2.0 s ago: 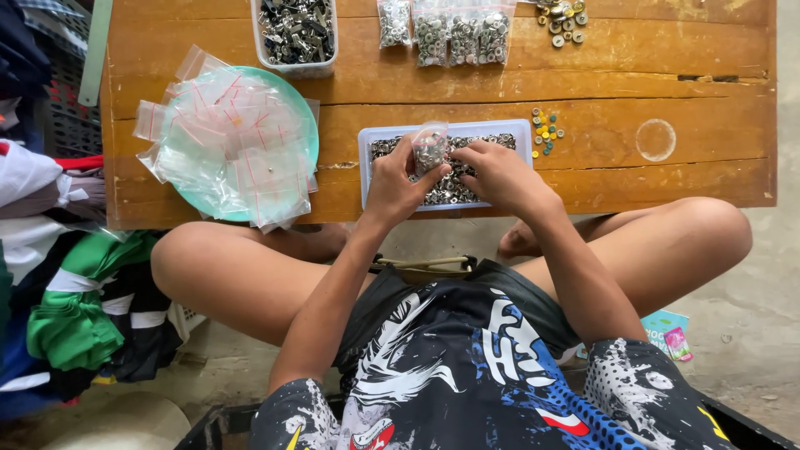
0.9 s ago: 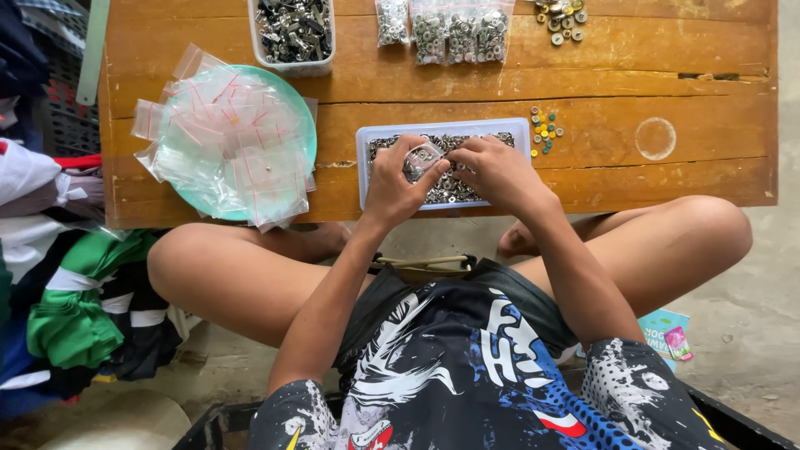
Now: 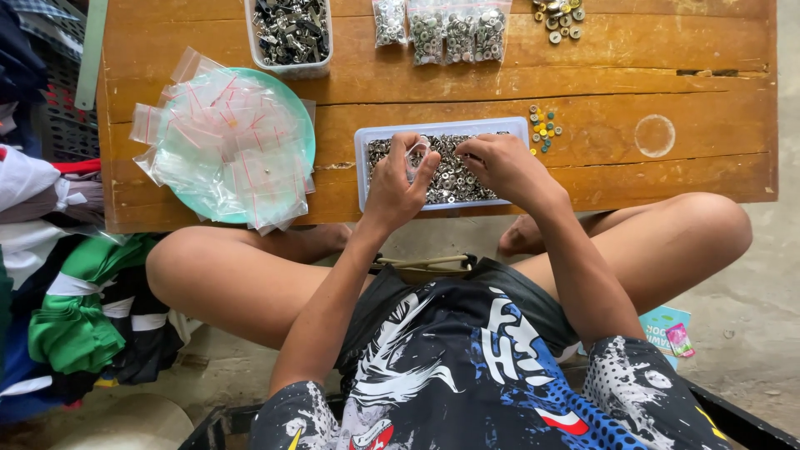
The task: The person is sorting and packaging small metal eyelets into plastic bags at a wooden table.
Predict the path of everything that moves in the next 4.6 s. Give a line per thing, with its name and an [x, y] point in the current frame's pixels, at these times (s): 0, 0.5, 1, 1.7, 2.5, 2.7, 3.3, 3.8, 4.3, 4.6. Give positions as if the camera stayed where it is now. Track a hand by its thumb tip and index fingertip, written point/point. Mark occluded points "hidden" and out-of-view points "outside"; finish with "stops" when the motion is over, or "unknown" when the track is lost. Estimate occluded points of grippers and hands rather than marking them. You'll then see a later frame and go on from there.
small clear zip bag of metal eyelets: [418, 156] [417, 157] [427, 163] [427, 163] [420, 159] [419, 156] [430, 161] [429, 170] stops
left hand: [438, 158]/[424, 150] [440, 159]/[422, 149] [450, 167]/[441, 154] [444, 161]/[444, 156] [444, 161]/[425, 149] [442, 156]/[432, 147] [448, 164]/[446, 153] [455, 176]/[452, 159] [454, 176]/[450, 163] [454, 174]/[447, 163]
right hand: [465, 161]/[458, 155] [463, 157]/[454, 155] [464, 147]/[450, 140] [464, 155]/[453, 139] [463, 156]/[455, 148] [469, 153]/[460, 147] [464, 141]/[458, 133] [447, 164]/[433, 158] [452, 156]/[441, 152] [449, 154]/[434, 149]

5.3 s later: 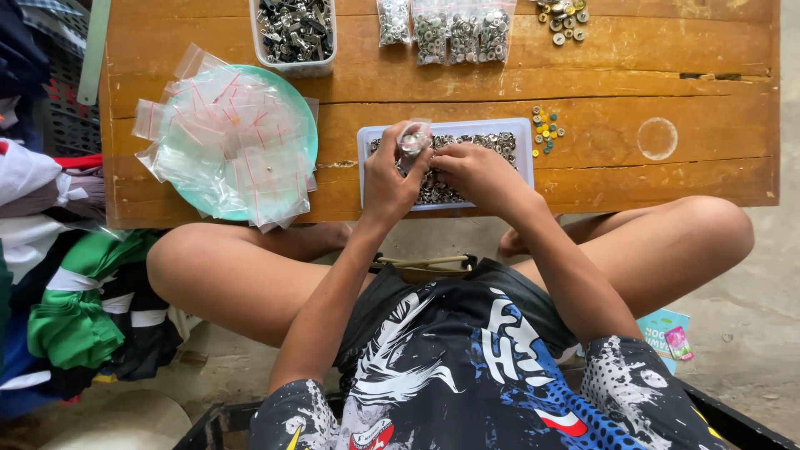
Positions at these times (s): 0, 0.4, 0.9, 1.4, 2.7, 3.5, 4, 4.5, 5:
small clear zip bag of metal eyelets: [412, 143] [416, 149] [436, 166] [431, 164] [420, 153] [433, 167] [433, 165] [431, 162] [439, 164]
left hand: [429, 150]/[414, 124] [437, 152]/[427, 131] [452, 172]/[444, 153] [454, 171]/[443, 153] [440, 157]/[436, 139] [456, 177]/[449, 153] [453, 177]/[447, 160] [453, 181]/[447, 152] [452, 186]/[448, 161]
right hand: [441, 172]/[431, 164] [458, 162]/[447, 153] [455, 155]/[445, 145] [462, 152]/[449, 145] [462, 156]/[456, 152] [452, 158]/[437, 146] [469, 139]/[454, 134] [451, 159]/[439, 144] [460, 150]/[453, 152]

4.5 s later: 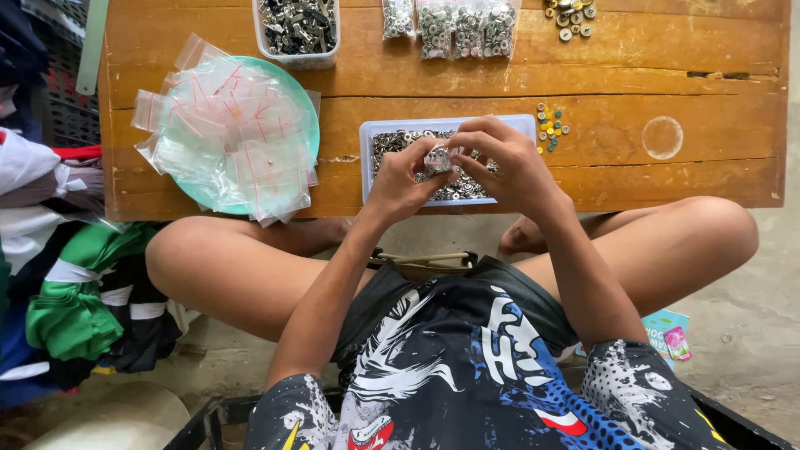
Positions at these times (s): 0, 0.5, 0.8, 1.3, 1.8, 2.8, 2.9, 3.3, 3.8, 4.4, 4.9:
left hand: [458, 179]/[454, 149] [458, 183]/[454, 158] [461, 185]/[457, 154] [452, 174]/[448, 162] [460, 177]/[458, 150] [453, 163]/[437, 145] [449, 161]/[436, 147] [456, 165]/[445, 151] [466, 179]/[451, 155] [462, 183]/[455, 156] [462, 184]/[460, 158]
right hand: [457, 156]/[446, 141] [467, 148]/[460, 149] [469, 145]/[461, 147] [465, 150]/[455, 144] [460, 161]/[447, 150] [459, 169]/[452, 170] [463, 165]/[455, 160] [475, 151]/[467, 139] [465, 152]/[451, 142] [469, 148]/[452, 143] [470, 149]/[453, 150]

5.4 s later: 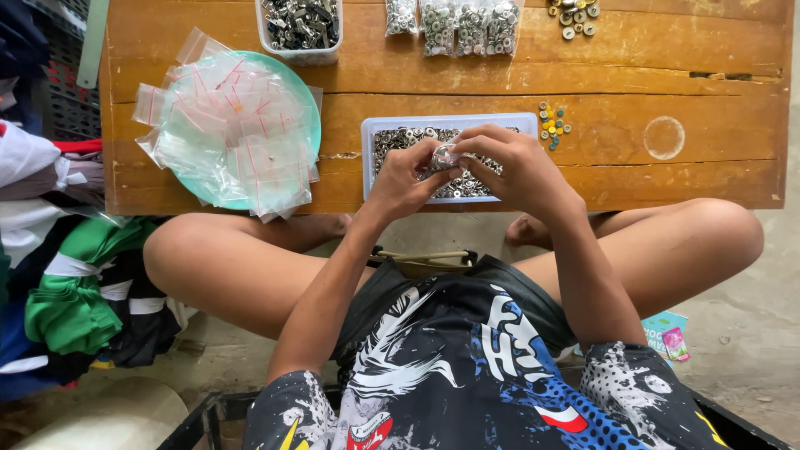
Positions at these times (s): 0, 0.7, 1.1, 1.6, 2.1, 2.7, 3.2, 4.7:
left hand: [460, 176]/[453, 159] [462, 173]/[461, 149] [461, 179]/[455, 153] [462, 185]/[462, 143] [458, 175]/[454, 160] [455, 167]/[456, 153] [457, 167]/[461, 144] [461, 165]/[448, 138]

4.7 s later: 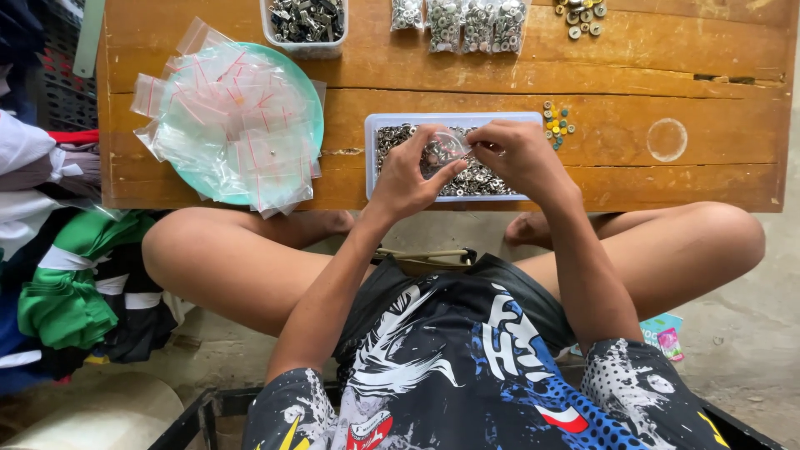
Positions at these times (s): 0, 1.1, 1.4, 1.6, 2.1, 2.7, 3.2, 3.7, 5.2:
small clear zip bag of metal eyelets: [441, 153] [448, 153] [445, 152] [444, 154] [442, 153] [441, 150] [438, 133] [433, 134] [447, 149]
left hand: [466, 164]/[454, 135] [462, 169]/[459, 138] [452, 157]/[461, 136] [448, 150]/[460, 140] [441, 140]/[460, 134] [432, 135]/[451, 132] [452, 150]/[443, 118] [449, 145]/[445, 137] [453, 164]/[449, 147]
right hand: [474, 149]/[466, 141] [471, 148]/[462, 140] [467, 152]/[458, 137] [465, 150]/[459, 141] [453, 153]/[449, 147] [453, 135]/[457, 126] [449, 122]/[450, 121] [444, 124]/[443, 118] [476, 166]/[470, 152]

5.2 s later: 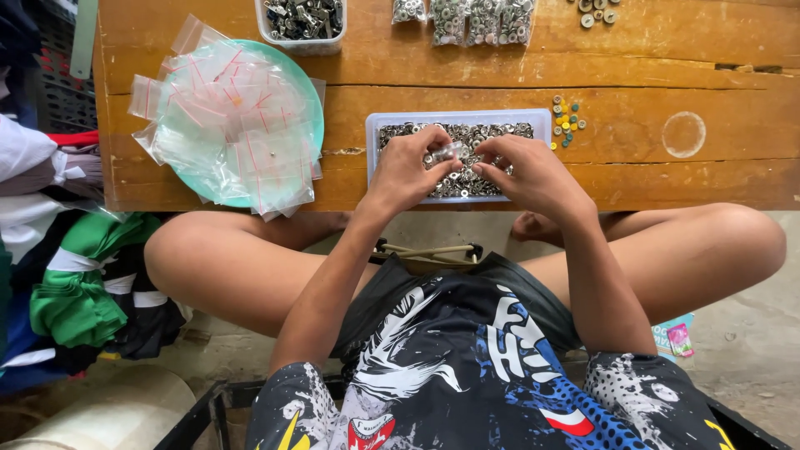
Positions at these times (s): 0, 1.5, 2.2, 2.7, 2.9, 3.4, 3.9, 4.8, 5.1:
small clear zip bag of metal eyelets: [449, 156] [457, 151] [456, 164] [432, 100] [407, 33] [414, 19] stops
empty clear zip bag: hidden hidden hidden hidden hidden hidden hidden [345, 130] [446, 181]
left hand: [456, 168]/[452, 150] [454, 143]/[461, 152] [463, 154]/[468, 147] [398, 136]/[405, 121] [410, 138]/[419, 136] [418, 139]/[427, 139] [412, 151]/[413, 128] [365, 134]/[340, 95] [455, 186]/[455, 148]
right hand: [480, 169]/[474, 154] [478, 146]/[477, 129] [475, 143]/[475, 138] [450, 90]/[452, 86] [416, 15]/[424, 24] outside [485, 124]/[470, 99] [487, 156]/[475, 142] [465, 172]/[458, 166]

